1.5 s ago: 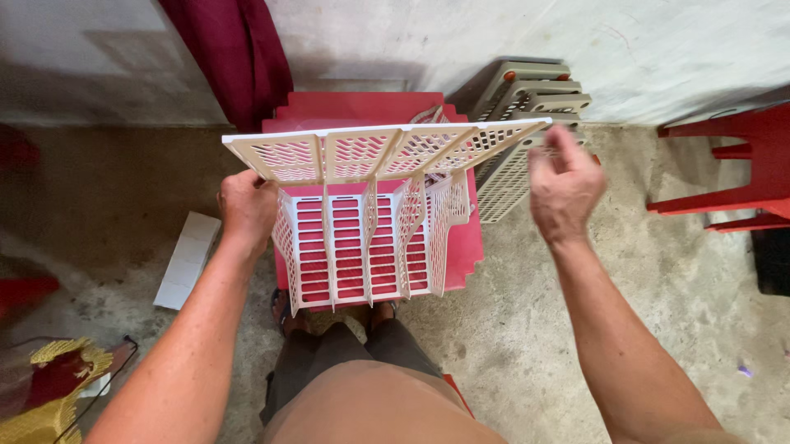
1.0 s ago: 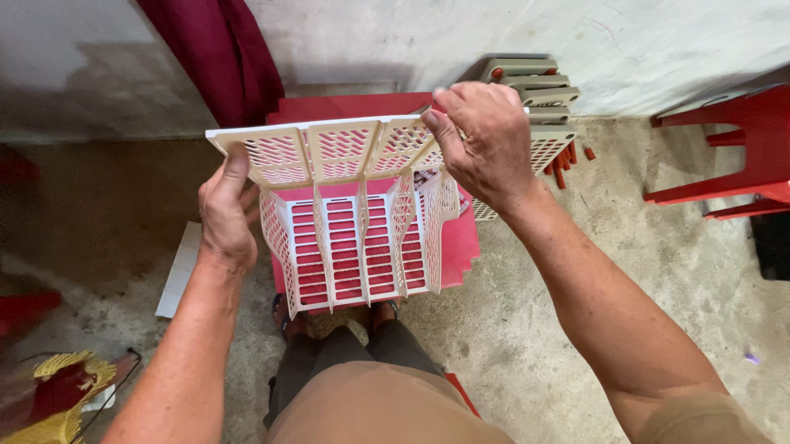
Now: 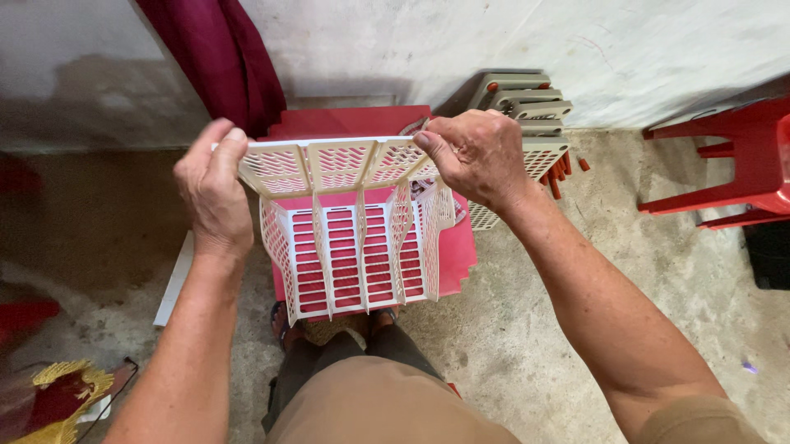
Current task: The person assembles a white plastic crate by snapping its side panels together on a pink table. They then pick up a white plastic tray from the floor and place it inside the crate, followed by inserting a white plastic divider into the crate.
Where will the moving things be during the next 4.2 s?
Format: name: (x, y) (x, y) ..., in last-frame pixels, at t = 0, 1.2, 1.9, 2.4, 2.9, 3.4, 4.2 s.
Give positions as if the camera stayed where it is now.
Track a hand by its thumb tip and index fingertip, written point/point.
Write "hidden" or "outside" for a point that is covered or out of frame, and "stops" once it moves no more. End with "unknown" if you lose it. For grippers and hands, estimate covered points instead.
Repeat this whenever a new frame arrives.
left hand: (233, 129)/(247, 131) (363, 148)/(335, 157) (358, 145)/(334, 160) (358, 143)/(328, 160) (353, 155)/(330, 166) (329, 176)/(303, 177) (320, 177)/(306, 180)
right hand: (418, 132)/(426, 141) (379, 130)/(421, 157) (410, 107)/(424, 134) (405, 107)/(432, 140) (400, 123)/(422, 149) (413, 169)/(426, 158) (422, 176)/(428, 166)

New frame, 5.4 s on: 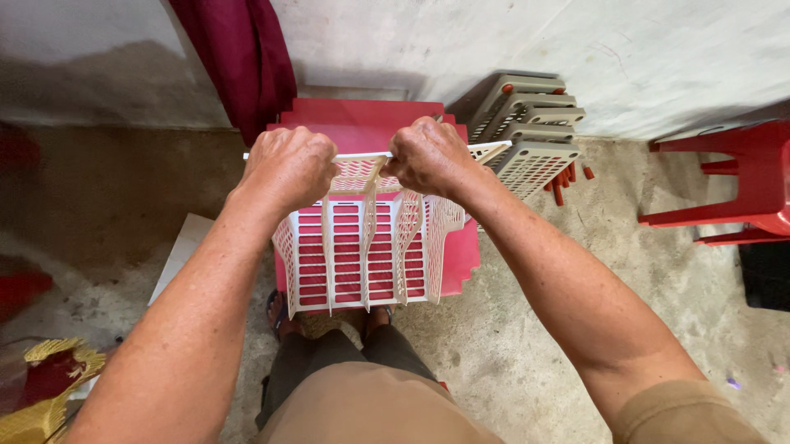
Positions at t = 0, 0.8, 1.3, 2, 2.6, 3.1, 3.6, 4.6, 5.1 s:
left hand: (335, 167)/(321, 172) (384, 176)/(376, 161) (386, 163)/(393, 167) (394, 163)/(396, 165) (312, 180)/(296, 173) (291, 168)/(292, 172) (280, 174)/(289, 175) (384, 169)/(369, 171) (387, 174)/(373, 179)
right hand: (386, 171)/(402, 167) (455, 173)/(467, 172) (457, 170)/(460, 172) (454, 171)/(459, 171) (444, 185)/(450, 166) (369, 166)/(397, 168) (365, 168)/(393, 172) (449, 175)/(464, 179) (451, 176)/(457, 178)

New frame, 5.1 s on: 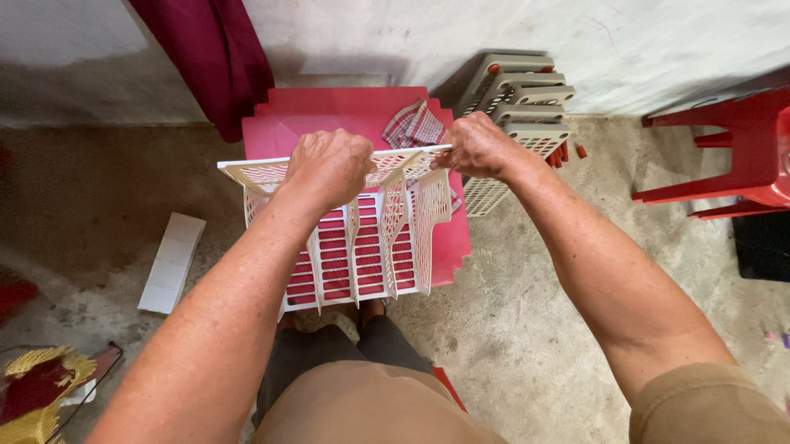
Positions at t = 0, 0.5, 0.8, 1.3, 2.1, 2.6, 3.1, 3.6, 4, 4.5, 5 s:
left hand: (369, 164)/(355, 170) (367, 165)/(356, 171) (364, 169)/(354, 163) (283, 172)/(270, 174) (272, 177)/(269, 182) (267, 179)/(268, 178) (284, 187)/(256, 185) (363, 166)/(352, 166) (366, 172)/(355, 176) (366, 172)/(355, 175) (286, 191)/(262, 186)
right hand: (436, 164)/(443, 166) (436, 170)/(444, 166) (396, 178)/(403, 160) (399, 163)/(408, 159) (389, 166)/(404, 164) (389, 166)/(404, 166) (407, 166)/(410, 155) (420, 167)/(434, 171) (421, 168)/(427, 169) (423, 165)/(425, 171) (385, 181)/(393, 148)

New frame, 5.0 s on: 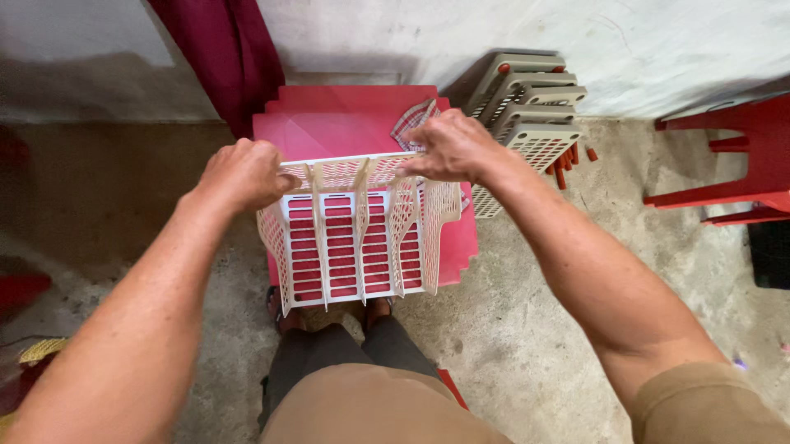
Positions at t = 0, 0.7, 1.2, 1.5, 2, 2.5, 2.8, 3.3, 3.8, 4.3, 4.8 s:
white lattice back panel: (362, 173) (360, 173) (358, 174) (359, 174) (348, 175) (346, 178) (346, 178) (344, 177) (359, 175) stops
left hand: (297, 184)/(274, 178) (281, 177)/(273, 175) (280, 178)/(279, 177) (283, 179)/(274, 177) (376, 174)/(359, 160) (371, 168)/(371, 170) (370, 169)/(371, 173) (368, 168)/(372, 173) (309, 180)/(292, 175) (281, 176)/(286, 178) (280, 177)/(287, 179)
right hand: (395, 174)/(404, 142) (388, 169)/(406, 167) (386, 168)/(406, 165) (389, 175)/(409, 171) (418, 173)/(442, 174) (422, 168)/(435, 168) (422, 167)/(433, 167) (422, 164)/(433, 169) (409, 181)/(433, 175) (390, 174)/(422, 176) (391, 177)/(416, 181)

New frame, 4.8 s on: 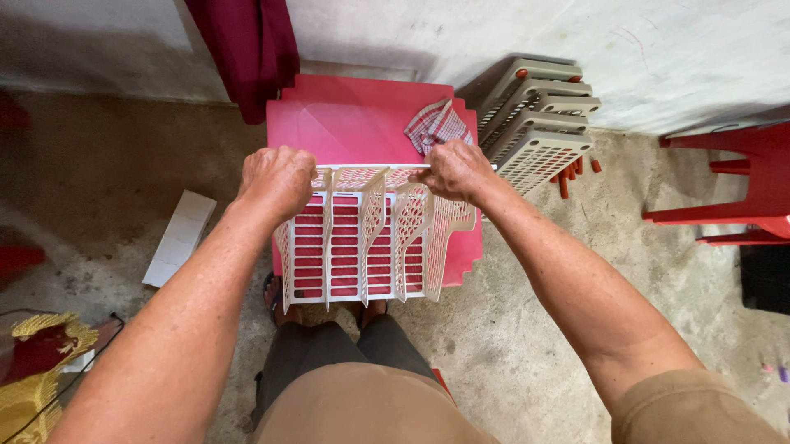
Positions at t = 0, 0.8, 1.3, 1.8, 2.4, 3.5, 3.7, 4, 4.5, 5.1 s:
left hand: (300, 170)/(306, 172) (293, 178)/(304, 186) (298, 180)/(299, 187) (294, 180)/(302, 180) (303, 187)/(302, 186) (389, 183)/(399, 177) (391, 188)/(400, 179) (386, 191)/(398, 180) (344, 174)/(325, 186) (348, 169)/(329, 183)
right hand: (410, 177)/(434, 183) (410, 182)/(426, 184) (402, 191)/(429, 189) (344, 181)/(389, 191) (343, 185)/(389, 190) (444, 179)/(453, 186) (445, 180)/(447, 184) (447, 182)/(449, 186) (428, 167)/(427, 173) (414, 172)/(427, 184)

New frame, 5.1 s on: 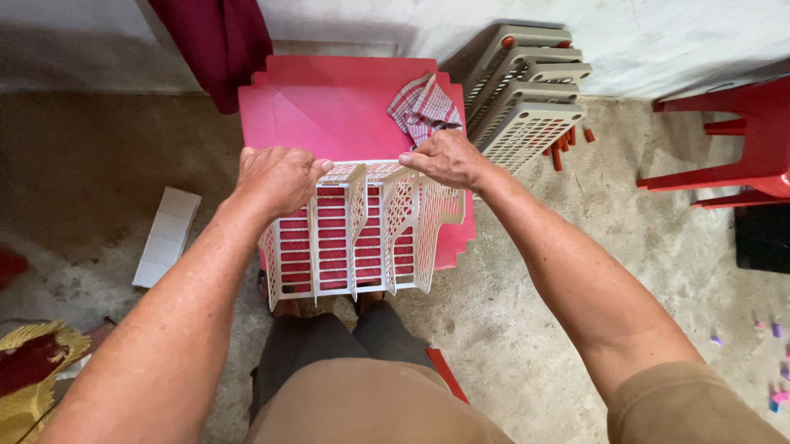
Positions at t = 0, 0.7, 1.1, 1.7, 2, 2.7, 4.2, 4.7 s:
white lattice back panel: (358, 173) (358, 173) (358, 173) (358, 176) (358, 176) (355, 172) (341, 171) (352, 168)
left hand: (330, 160)/(312, 176) (328, 166)/(318, 175) (328, 167)/(317, 176) (328, 167)/(317, 176) (329, 168)/(317, 178) (323, 167)/(296, 160) (299, 175)/(300, 187) (318, 172)/(316, 176)
right hand: (402, 160)/(417, 171) (399, 157)/(424, 174) (397, 159)/(423, 175) (399, 162)/(427, 179) (398, 162)/(420, 178) (444, 181)/(450, 186) (449, 195)/(448, 207) (440, 189)/(445, 197)

